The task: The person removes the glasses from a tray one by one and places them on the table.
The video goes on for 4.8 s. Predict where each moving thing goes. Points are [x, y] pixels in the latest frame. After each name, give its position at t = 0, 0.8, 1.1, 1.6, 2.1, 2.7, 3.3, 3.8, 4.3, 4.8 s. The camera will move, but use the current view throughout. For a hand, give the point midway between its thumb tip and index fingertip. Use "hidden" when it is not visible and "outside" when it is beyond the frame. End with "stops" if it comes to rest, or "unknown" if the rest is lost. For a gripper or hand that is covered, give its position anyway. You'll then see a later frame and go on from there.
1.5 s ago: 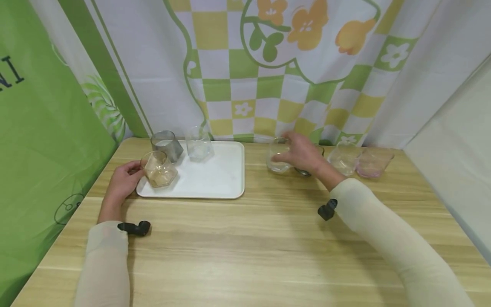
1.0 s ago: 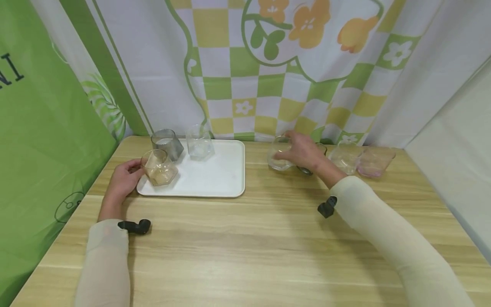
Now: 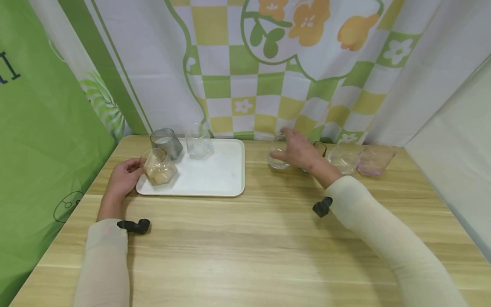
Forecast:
right hand: [279, 142] [261, 137] [246, 140] [221, 140] [206, 132] [201, 133] [200, 134] [198, 136] stops

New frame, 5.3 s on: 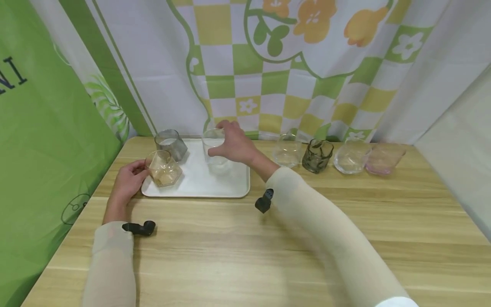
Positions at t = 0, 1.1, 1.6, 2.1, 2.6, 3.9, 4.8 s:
clear faceted glass: [216, 148] [251, 145] [256, 146] [261, 145] [261, 148] [262, 150] [264, 151]
right hand: [218, 140] [253, 137] [258, 138] [262, 138] [263, 140] [264, 144] [231, 152]

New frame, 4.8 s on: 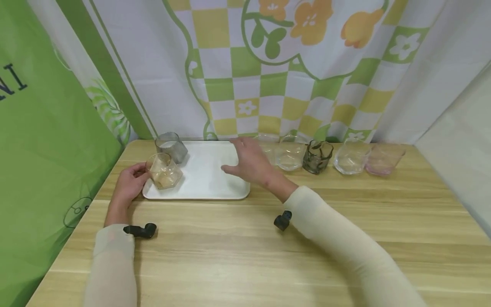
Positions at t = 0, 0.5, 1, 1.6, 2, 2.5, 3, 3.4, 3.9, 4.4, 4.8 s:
amber glass: [164, 171] [164, 171] [164, 171] [163, 171] [162, 172] [162, 172] [162, 171] [161, 167] [186, 169] [222, 176] [250, 175]
right hand: [231, 153] [201, 162] [175, 165] [166, 166] [167, 167] [168, 169] [166, 169] [167, 162] [189, 165] [224, 172] [251, 171]

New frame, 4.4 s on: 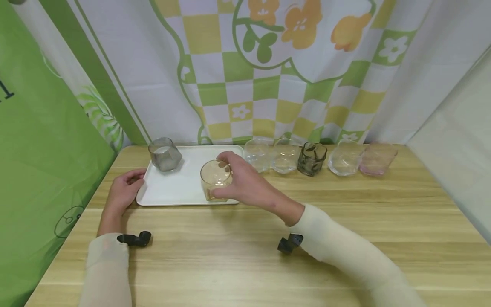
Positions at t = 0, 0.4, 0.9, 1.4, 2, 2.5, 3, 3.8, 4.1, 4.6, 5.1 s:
amber glass: [216, 180] [244, 178] [265, 178] [275, 176] stops
right hand: [218, 176] [246, 175] [267, 174] [276, 170] [276, 172] [277, 172] [278, 171] [274, 165] [270, 162] [254, 164] [229, 167]

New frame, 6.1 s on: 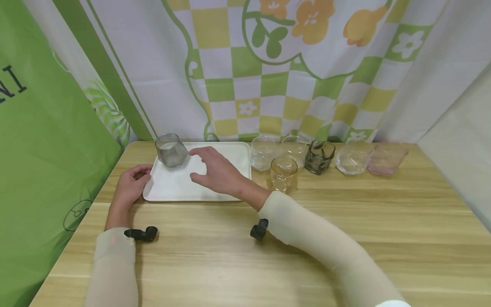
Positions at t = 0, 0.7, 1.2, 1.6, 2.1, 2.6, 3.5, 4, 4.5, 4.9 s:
smoky gray faceted glass: [171, 150] [171, 150] [170, 150] [176, 157] [178, 159] [179, 164] [184, 168] [203, 169] [232, 164] [261, 161]
right hand: [195, 164] [177, 153] [177, 153] [179, 161] [183, 162] [183, 157] [186, 162] [204, 163] [233, 158] [262, 155]

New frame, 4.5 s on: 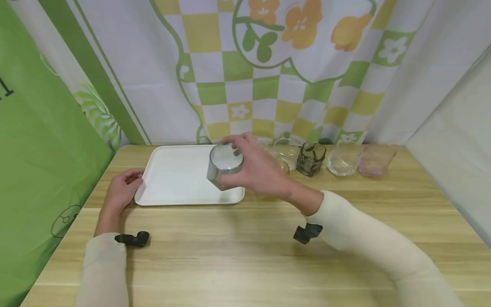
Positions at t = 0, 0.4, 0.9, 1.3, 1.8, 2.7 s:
smoky gray faceted glass: [225, 166] [253, 163] [287, 164] [313, 167] [327, 175] [334, 180]
right hand: [224, 161] [254, 158] [289, 159] [315, 163] [327, 170] [334, 173]

